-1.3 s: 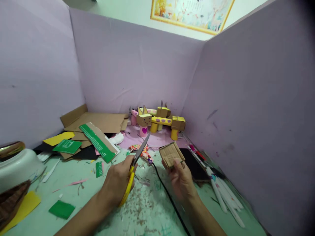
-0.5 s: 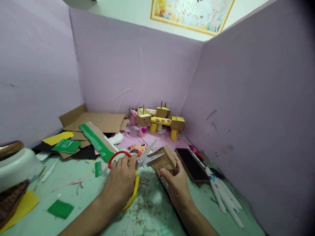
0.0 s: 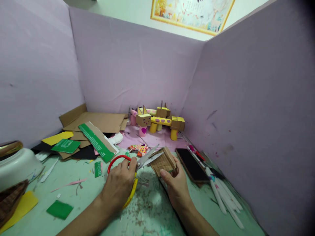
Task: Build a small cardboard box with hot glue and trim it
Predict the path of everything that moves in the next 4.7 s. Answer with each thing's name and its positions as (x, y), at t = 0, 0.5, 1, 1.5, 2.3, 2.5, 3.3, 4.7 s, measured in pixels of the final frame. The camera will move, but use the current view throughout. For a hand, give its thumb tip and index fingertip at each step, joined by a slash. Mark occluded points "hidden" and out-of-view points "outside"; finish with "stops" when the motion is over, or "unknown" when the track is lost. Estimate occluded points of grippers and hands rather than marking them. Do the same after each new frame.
red and yellow handled scissors: (135, 168) (136, 169) (137, 169) (136, 170) (120, 162) (123, 164) (127, 168) (136, 173)
small brown cardboard box: (163, 163) (163, 164) (160, 166) (160, 164) (155, 164) (152, 166) (159, 165) (162, 171)
left hand: (125, 169)/(133, 161) (126, 171)/(133, 166) (127, 169)/(133, 165) (126, 170)/(134, 166) (132, 155)/(128, 158) (139, 157)/(132, 162) (139, 159)/(136, 172) (126, 175)/(134, 170)
right hand: (159, 169)/(168, 154) (159, 169)/(167, 155) (154, 174)/(164, 156) (154, 172)/(165, 156) (150, 177)/(169, 151) (145, 183)/(164, 150) (167, 166)/(162, 157) (164, 166)/(164, 156)

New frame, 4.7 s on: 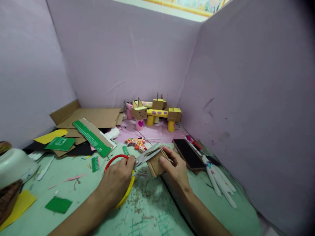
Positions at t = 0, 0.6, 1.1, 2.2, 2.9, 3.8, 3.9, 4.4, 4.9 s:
red and yellow handled scissors: (133, 166) (132, 169) (114, 155) (112, 158) stops
small brown cardboard box: (158, 162) (158, 162) (156, 154) (148, 159) (150, 163) (146, 175) (146, 175) (149, 175) (141, 168)
left hand: (124, 168)/(132, 163) (122, 171)/(130, 165) (115, 153)/(113, 154) (135, 152)/(140, 150) (142, 159)/(141, 148) (139, 157)/(145, 151) (140, 157)/(145, 151) (147, 164)/(140, 144) (135, 147)/(140, 145)
right hand: (160, 157)/(160, 147) (159, 157)/(160, 147) (159, 162)/(164, 142) (156, 171)/(151, 166) (148, 172)/(157, 143) (142, 197)/(153, 148) (141, 200)/(151, 149) (165, 152)/(148, 145) (167, 152)/(157, 140)

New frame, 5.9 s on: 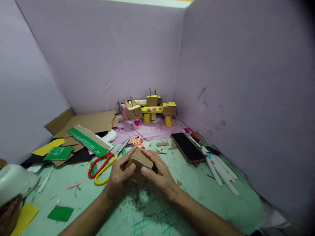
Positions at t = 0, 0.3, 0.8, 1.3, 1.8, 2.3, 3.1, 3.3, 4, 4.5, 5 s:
small brown cardboard box: (141, 166) (139, 164) (135, 179) (138, 172) (144, 163) (145, 158) (138, 153) (138, 153) (141, 159) (141, 158) (141, 162)
left hand: (136, 163)/(138, 147) (138, 158)/(136, 146) (137, 151)/(141, 160) (126, 147)/(136, 144) (131, 148)/(135, 143) (143, 170)/(140, 144) (138, 168)/(132, 148) (135, 168)/(134, 150) (131, 174)/(131, 144) (133, 158)/(142, 156) (136, 158)/(137, 153)
right hand: (141, 170)/(140, 151) (144, 160)/(141, 153) (134, 195)/(134, 151) (137, 186)/(140, 151) (154, 141)/(145, 146) (144, 158)/(148, 144) (142, 173)/(148, 139) (137, 182)/(141, 145) (139, 175)/(144, 144) (141, 177)/(146, 142) (143, 160)/(141, 153)

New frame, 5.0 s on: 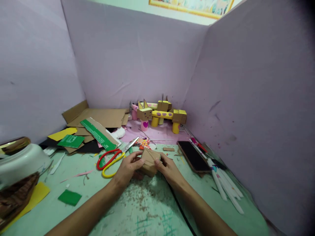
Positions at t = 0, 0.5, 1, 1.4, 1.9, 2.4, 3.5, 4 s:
red and yellow handled scissors: (118, 156) (118, 156) (119, 156) (121, 155) (125, 157) (138, 165) (140, 168) (139, 169)
small brown cardboard box: (150, 162) (146, 161) (163, 157) (162, 157) (164, 156) (166, 156) (163, 157) (163, 157)
left hand: (147, 158)/(145, 153) (140, 154)/(142, 155) (119, 151)/(121, 147) (114, 165)/(119, 153) (133, 157)/(130, 153) (132, 168)/(142, 156) (131, 168)/(141, 161) (133, 171)/(142, 163)
right hand: (154, 160)/(149, 154) (156, 186)/(152, 145) (156, 165)/(162, 146) (153, 168)/(165, 144) (162, 159)/(164, 144) (161, 159)/(166, 142) (157, 162)/(165, 144) (158, 161)/(164, 144)

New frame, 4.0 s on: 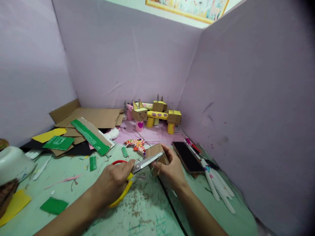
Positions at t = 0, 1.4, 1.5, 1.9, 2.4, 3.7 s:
red and yellow handled scissors: (132, 172) (103, 160) stops
small brown cardboard box: (157, 159) (143, 168) (143, 167) (146, 167) (139, 164) (142, 161)
left hand: (126, 174)/(136, 165) (142, 180)/(141, 158) (143, 179)/(141, 158) (139, 170)/(139, 152) (142, 171)/(135, 149) (143, 167)/(138, 148)
right hand: (152, 163)/(158, 145) (136, 184)/(143, 155) (137, 185)/(143, 153) (155, 161)/(149, 151) (146, 167)/(147, 148) (135, 178)/(147, 149)

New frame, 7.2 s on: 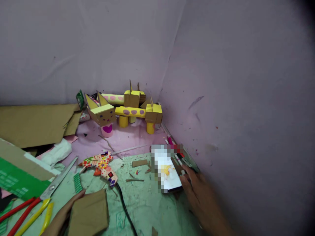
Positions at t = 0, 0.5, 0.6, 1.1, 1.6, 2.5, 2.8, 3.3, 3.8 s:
small brown cardboard box: hidden hidden hidden (87, 223) (97, 215) (101, 215) (110, 206) (91, 203) (102, 210)
right hand: (181, 177)/(180, 167) (188, 192)/(171, 179) (189, 189)/(172, 177) outside/(122, 196) (169, 197)/(162, 176) outside/(111, 174) (121, 196)/(123, 171) outside/(115, 172) (103, 224)/(105, 188)

